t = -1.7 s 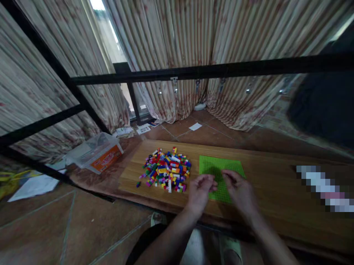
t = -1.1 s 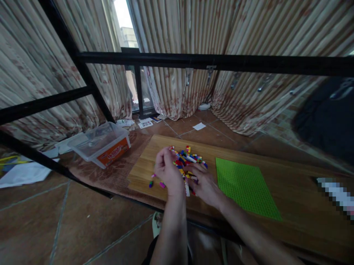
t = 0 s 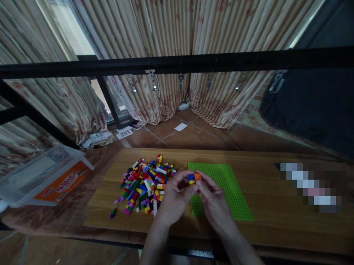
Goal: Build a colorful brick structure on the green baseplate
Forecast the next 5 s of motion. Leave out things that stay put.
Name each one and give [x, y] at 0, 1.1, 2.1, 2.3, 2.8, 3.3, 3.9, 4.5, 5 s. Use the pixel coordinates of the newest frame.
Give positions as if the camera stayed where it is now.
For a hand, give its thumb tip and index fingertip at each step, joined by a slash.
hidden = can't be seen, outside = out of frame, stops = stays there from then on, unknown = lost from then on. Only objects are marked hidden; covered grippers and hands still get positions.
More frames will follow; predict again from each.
orange, blue and yellow brick cluster: [194, 178] [201, 180] hidden hidden hidden hidden hidden hidden hidden
white brick: hidden hidden hidden hidden [166, 184] [180, 183] [190, 182] [187, 184] [187, 186]
left hand: [199, 186]/[198, 174] [206, 185]/[209, 176] [147, 192]/[149, 177] [148, 191]/[147, 176] [170, 191]/[166, 171] [186, 183]/[185, 178] [175, 175]/[179, 180] [192, 186]/[192, 196] [190, 187]/[193, 197]
right hand: [198, 183]/[198, 174] [205, 181]/[202, 175] [181, 190]/[180, 179] [182, 190]/[182, 180] [182, 185]/[180, 180] [185, 186]/[183, 180] [192, 182]/[189, 181] [195, 181]/[188, 187] [189, 184]/[192, 195]

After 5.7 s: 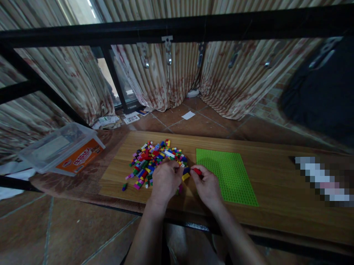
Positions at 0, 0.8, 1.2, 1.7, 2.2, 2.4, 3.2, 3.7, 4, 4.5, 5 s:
white, purple and orange brick cluster: hidden hidden [194, 167] [201, 170] [202, 168] [203, 169] [207, 170] [203, 168] [202, 170] [192, 164] [170, 158]
left hand: [182, 167]/[181, 171] [185, 163]/[183, 163] [193, 165]/[196, 156] [205, 168]/[204, 166] [205, 169]/[202, 163] [206, 171]/[205, 161] [210, 169]/[205, 162] [208, 169]/[204, 161] [204, 169]/[202, 164] [194, 164]/[191, 160] [172, 161]/[174, 154]
right hand: [192, 170]/[189, 170] [190, 178]/[188, 168] [201, 165]/[194, 168] [204, 166]/[199, 169] [208, 164]/[199, 169] [207, 165]/[203, 162] [218, 163]/[213, 165] [209, 166]/[204, 170] [220, 163]/[212, 167] [202, 165]/[199, 165] [195, 164]/[195, 165]

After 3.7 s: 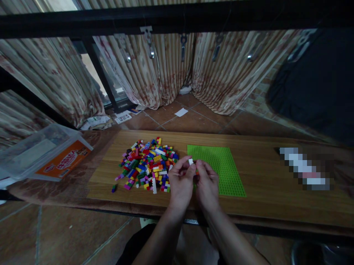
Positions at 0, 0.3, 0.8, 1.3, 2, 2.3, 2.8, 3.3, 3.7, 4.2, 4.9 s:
white, purple and orange brick cluster: [192, 164] [191, 167] [181, 161] [160, 156] hidden hidden hidden hidden hidden hidden hidden
red and light blue brick cluster: hidden hidden hidden hidden hidden hidden [161, 151] [157, 154] [161, 156] [161, 156] [183, 164]
left hand: [196, 165]/[193, 158] [193, 165]/[191, 160] [183, 161]/[181, 157] [162, 159]/[163, 152] [142, 161]/[144, 152] [147, 154]/[144, 147] [160, 156]/[158, 151] [159, 161]/[158, 157] [163, 158]/[161, 159] [164, 158]/[161, 159] [186, 168]/[187, 165]
right hand: [198, 162]/[193, 166] [208, 158]/[202, 163] [191, 162]/[189, 162] [184, 161]/[185, 161] [167, 163]/[162, 156] [172, 162]/[168, 158] [176, 159]/[174, 158] [177, 193]/[178, 191] [185, 204]/[188, 208] [183, 176]/[180, 178] [186, 164]/[185, 159]

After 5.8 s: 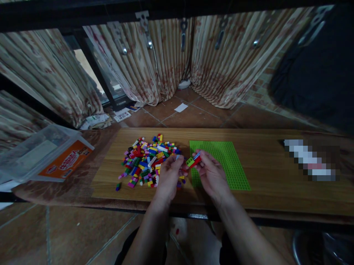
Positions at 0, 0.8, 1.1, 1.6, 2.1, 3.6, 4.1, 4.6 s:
long red brick: [178, 231] hidden hidden hidden hidden hidden hidden [159, 225]
left hand: [186, 156]/[184, 159] [180, 156]/[178, 158] [177, 156]/[176, 157] [180, 156]/[179, 160] [178, 157]/[177, 158] [139, 162]/[140, 160] [124, 165]/[123, 164] [132, 169]/[131, 163]
right hand: [201, 151]/[199, 152] [190, 156]/[189, 156] [183, 159]/[181, 154] [180, 161]/[178, 161] [180, 163]/[179, 162] unknown

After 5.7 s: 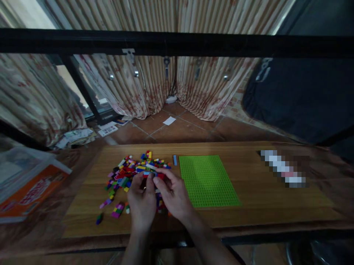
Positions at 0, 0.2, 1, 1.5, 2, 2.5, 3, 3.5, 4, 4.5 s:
long red brick: [160, 176] [162, 174] [169, 173] [168, 172] [164, 172] [163, 174] hidden hidden hidden hidden
thin light blue brick: [147, 174] [153, 173] [156, 172] hidden hidden hidden hidden hidden hidden hidden
dark blue brick: hidden hidden hidden hidden [160, 172] [158, 178] [158, 177] [162, 180] [166, 179] hidden
left hand: [154, 175]/[153, 175] [155, 173]/[155, 172] [156, 172]/[157, 172] [142, 176]/[140, 169] [159, 174]/[161, 170] [158, 174]/[161, 175] [157, 173]/[159, 177] [162, 176]/[163, 175] [165, 178]/[166, 177] [152, 182]/[155, 174]
right hand: [156, 179]/[154, 172] [160, 176]/[157, 170] [161, 173]/[162, 169] [164, 173]/[162, 168] [160, 177]/[161, 169] [162, 176]/[161, 170] [159, 176]/[161, 177] [163, 173]/[162, 174] [166, 172]/[165, 176] [163, 172]/[163, 170]

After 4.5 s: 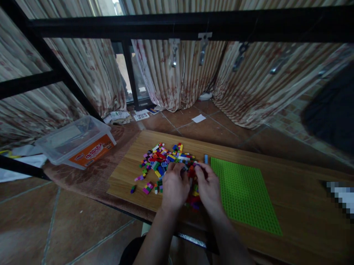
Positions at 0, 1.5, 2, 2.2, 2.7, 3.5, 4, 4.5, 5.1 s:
green baseplate: [243, 192] [243, 192] [243, 192] [243, 192] [243, 192] [243, 192] [243, 192] [243, 192] [256, 201]
dark green brick: hidden hidden [189, 169] [191, 170] [193, 170] [224, 164] [259, 180] [249, 183] [264, 197]
small gray brick: hidden hidden hidden hidden hidden [203, 176] [224, 182] [227, 177] [246, 188]
left hand: [184, 172]/[186, 166] [152, 168]/[152, 164] [186, 170]/[186, 166] [187, 166]/[190, 169] [194, 173]/[192, 172] [208, 174]/[207, 171] [226, 185]/[228, 184] [226, 178]/[229, 177] [244, 191]/[249, 187]
right hand: [197, 166]/[194, 165] [198, 164]/[197, 159] [186, 176]/[185, 161] [187, 176]/[188, 162] [192, 175]/[188, 165] [235, 163]/[221, 157] [253, 178]/[248, 169] [247, 186]/[239, 171] [264, 200]/[250, 189]

